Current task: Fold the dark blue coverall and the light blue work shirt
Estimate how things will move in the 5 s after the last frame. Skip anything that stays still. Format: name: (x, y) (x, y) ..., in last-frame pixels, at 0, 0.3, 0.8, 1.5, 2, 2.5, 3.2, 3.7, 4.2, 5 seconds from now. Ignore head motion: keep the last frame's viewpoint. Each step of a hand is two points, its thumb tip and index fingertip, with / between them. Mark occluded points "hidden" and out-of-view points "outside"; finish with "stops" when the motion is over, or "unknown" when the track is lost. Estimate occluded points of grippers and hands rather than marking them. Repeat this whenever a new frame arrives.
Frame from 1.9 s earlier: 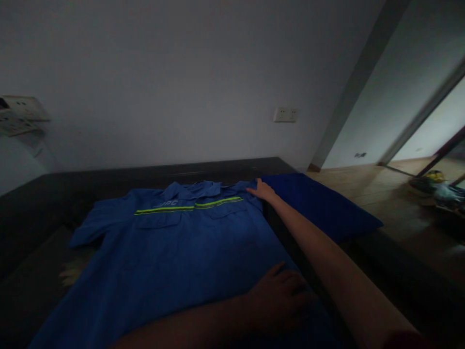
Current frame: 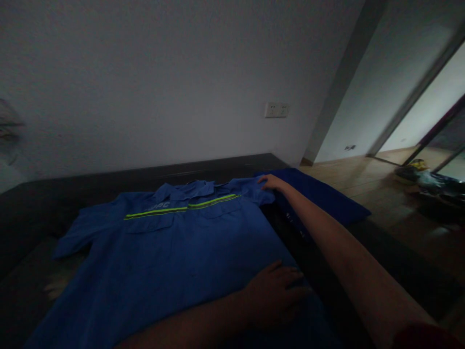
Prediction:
light blue work shirt: (186, 262) (185, 261) (187, 261) (192, 259) (193, 258) (194, 259) (195, 260) (196, 254) (197, 259) (202, 255)
left hand: (303, 313)/(312, 291) (302, 312)/(312, 293) (302, 312)/(311, 292) (305, 310)/(309, 290) (250, 267)/(255, 246) (249, 266)/(254, 247) (248, 267)/(253, 246) (173, 173)/(177, 171) (169, 182)/(167, 183) (181, 193)/(184, 185)
right hand: (262, 189)/(258, 183) (265, 184)/(260, 173) (258, 177)/(255, 170) (232, 177)/(232, 178) (218, 187)/(217, 180) (217, 191)/(211, 181) (211, 178)/(207, 175) (207, 170)/(209, 171) (207, 178)/(208, 176) (206, 178)/(204, 175)

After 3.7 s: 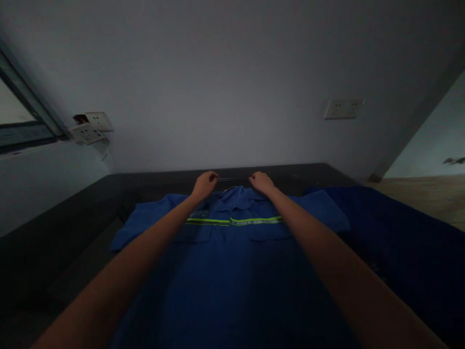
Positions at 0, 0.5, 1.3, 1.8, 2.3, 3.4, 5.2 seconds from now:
light blue work shirt: (228, 273) (228, 279) (235, 278) (229, 288) (229, 288) (236, 325) outside
left hand: (215, 180)/(219, 178) (209, 188)/(207, 189) (221, 203)/(224, 195) (157, 333)/(175, 300) outside unknown
right hand: (250, 179)/(251, 180) (248, 189)/(249, 187) (249, 190)/(247, 185) outside/(332, 314) outside unknown

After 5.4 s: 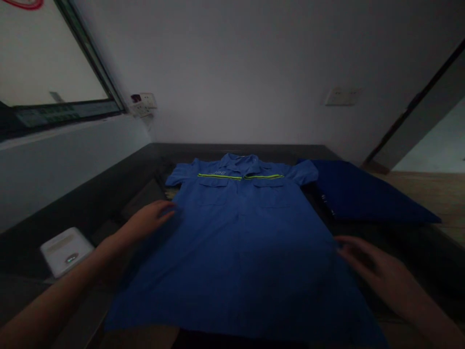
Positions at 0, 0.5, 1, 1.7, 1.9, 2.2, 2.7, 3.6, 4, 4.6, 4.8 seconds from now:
left hand: (173, 212)/(176, 206) (187, 184)/(182, 182) (208, 181)/(209, 177) (243, 175)/(242, 175) (242, 175)/(242, 174) (240, 174)/(240, 174) (238, 178)/(237, 177) (238, 184)/(236, 184) (238, 185)/(235, 184) (235, 178)/(236, 176) (235, 179)/(236, 177)
right hand: (335, 253)/(330, 244) (224, 251)/(220, 232) (231, 253)/(225, 234) (300, 192)/(302, 195) (298, 194)/(302, 196) (299, 196)/(302, 196) (279, 198)/(278, 197) (238, 303)/(236, 297) (236, 311)/(227, 293) (250, 175)/(245, 171) (246, 174)/(242, 170)

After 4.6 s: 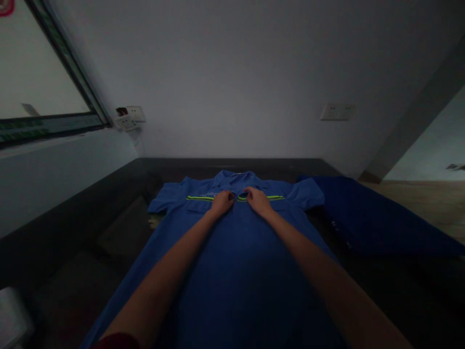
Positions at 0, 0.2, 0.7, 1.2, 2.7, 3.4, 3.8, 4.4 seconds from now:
right hand: (249, 199)/(242, 193) (244, 196)/(240, 191) (241, 195)/(239, 193) (241, 196)/(238, 194) (239, 196)/(239, 195) stops

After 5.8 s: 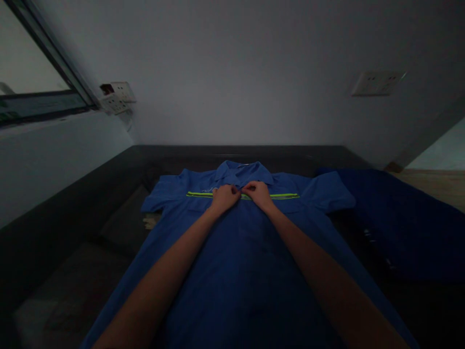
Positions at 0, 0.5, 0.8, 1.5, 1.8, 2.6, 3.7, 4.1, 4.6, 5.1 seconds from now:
light blue work shirt: (239, 245) (239, 245) (239, 246) (239, 246) (239, 246) (238, 247) (239, 244) (238, 243) (237, 231) (236, 236)
left hand: (239, 193)/(237, 195) (241, 194)/(239, 197) (240, 196)/(238, 198) (242, 195)/(239, 195) (239, 193)/(238, 195) (238, 195)/(239, 188) (238, 197)/(242, 187) (237, 190)/(239, 181) (232, 161)/(228, 157) (226, 159)/(224, 159)
right hand: (243, 191)/(242, 192) (243, 190)/(244, 191) (243, 191)/(243, 192) (243, 189)/(244, 191) (243, 190)/(243, 191) (252, 186)/(250, 187) (248, 191)/(248, 184) (251, 183)/(253, 181) (257, 160)/(262, 162) (262, 164)/(262, 160)

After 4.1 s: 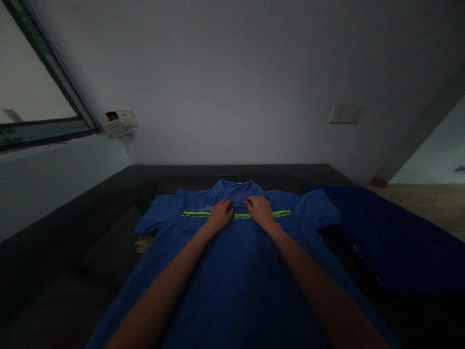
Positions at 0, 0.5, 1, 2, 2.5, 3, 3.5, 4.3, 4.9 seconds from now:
light blue work shirt: (233, 264) (232, 251) (232, 256) (231, 258) (231, 258) (231, 259) (233, 257) stops
left hand: (231, 208)/(234, 199) (227, 179)/(223, 176) (221, 178)/(219, 178) (218, 179)/(215, 178) (219, 183)/(217, 179) (221, 188)/(219, 182) (228, 196)/(225, 188) (198, 190)/(195, 190) (177, 190)/(175, 197)
right hand: (245, 200)/(246, 198) (250, 178)/(255, 180) (255, 182)/(255, 178) (252, 181)/(253, 178) (253, 184)/(255, 179) (257, 183)/(254, 180) (245, 192)/(249, 185) (217, 183)/(218, 180) (219, 185)/(216, 183)

